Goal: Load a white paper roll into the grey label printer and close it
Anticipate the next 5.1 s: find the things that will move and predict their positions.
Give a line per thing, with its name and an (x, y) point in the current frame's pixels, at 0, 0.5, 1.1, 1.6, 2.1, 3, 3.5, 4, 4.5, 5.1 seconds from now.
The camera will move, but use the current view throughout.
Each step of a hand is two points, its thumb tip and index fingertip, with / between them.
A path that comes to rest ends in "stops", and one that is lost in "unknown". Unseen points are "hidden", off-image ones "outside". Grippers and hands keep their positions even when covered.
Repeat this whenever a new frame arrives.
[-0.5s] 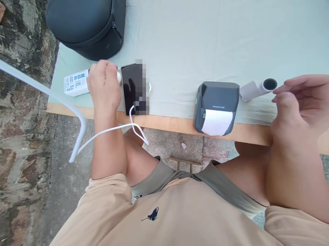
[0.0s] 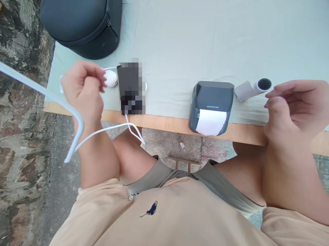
grey label printer: (211, 107) (211, 107) (218, 97) (201, 94) (205, 94) (207, 88) (197, 87) (197, 87) (198, 88) (201, 89)
white paper roll with narrow core: (211, 122) (211, 122) (207, 125) (197, 113) (200, 113) (209, 97) (245, 87) (296, 73) stops
left hand: (96, 90)/(105, 78) (191, 108)/(184, 123) (197, 81)/(206, 74) (170, 73)/(195, 82) (179, 74)/(199, 81) (191, 82)/(199, 77) (174, 69)/(196, 78) (176, 70)/(196, 71) (176, 69)/(198, 76) (185, 73)/(195, 76)
right hand: (268, 101)/(268, 91) (234, 110)/(230, 99) (225, 101)/(231, 74) (209, 92)/(211, 66) (208, 109)/(219, 63) (213, 97)/(208, 86) unknown

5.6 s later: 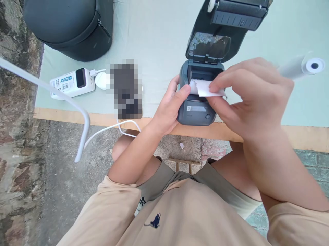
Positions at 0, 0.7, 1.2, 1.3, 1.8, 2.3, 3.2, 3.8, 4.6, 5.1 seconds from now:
grey label printer: (202, 89) (197, 87) (204, 89) (205, 87) (205, 95) (204, 95) (200, 93) (204, 93) (198, 90) (198, 90)
white paper roll with wide black core: (206, 88) (198, 95) (204, 104) (202, 106) (199, 122) (201, 120) (195, 117) (206, 99) (283, 59) (239, 82)
left hand: (188, 79)/(192, 75) (199, 90)/(188, 77) (198, 112)/(189, 71) (196, 108)/(189, 71) (197, 95)/(194, 79) (186, 77)/(197, 77) (172, 70)/(194, 77) (188, 81)/(199, 76) (173, 71)/(195, 75) (170, 71)/(193, 71)
right hand: (212, 91)/(210, 96) (202, 105)/(204, 99) unknown

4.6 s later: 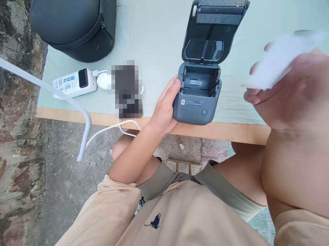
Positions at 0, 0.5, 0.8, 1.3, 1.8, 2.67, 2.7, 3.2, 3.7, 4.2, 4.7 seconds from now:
grey label printer: (198, 90) (198, 90) (199, 87) (196, 89) (196, 91) (200, 92) (200, 93) (203, 95) (203, 97) (204, 95) (199, 93)
white paper roll with narrow core: (297, 71) (297, 71) (301, 68) (307, 65) (316, 54) hidden hidden hidden hidden hidden hidden
white paper roll with wide black core: (280, 60) (238, 83) stops
left hand: (173, 72)/(195, 76) (171, 72)/(193, 72) (176, 76)/(190, 70) (181, 75)/(190, 72) (181, 74)/(190, 75) (199, 87)/(191, 72) (199, 88)/(191, 72) (199, 93)/(197, 72) (200, 97)/(200, 74) (202, 93)/(199, 73) (195, 81)/(195, 75)
right hand: (266, 61)/(253, 61) (228, 100)/(246, 66) unknown

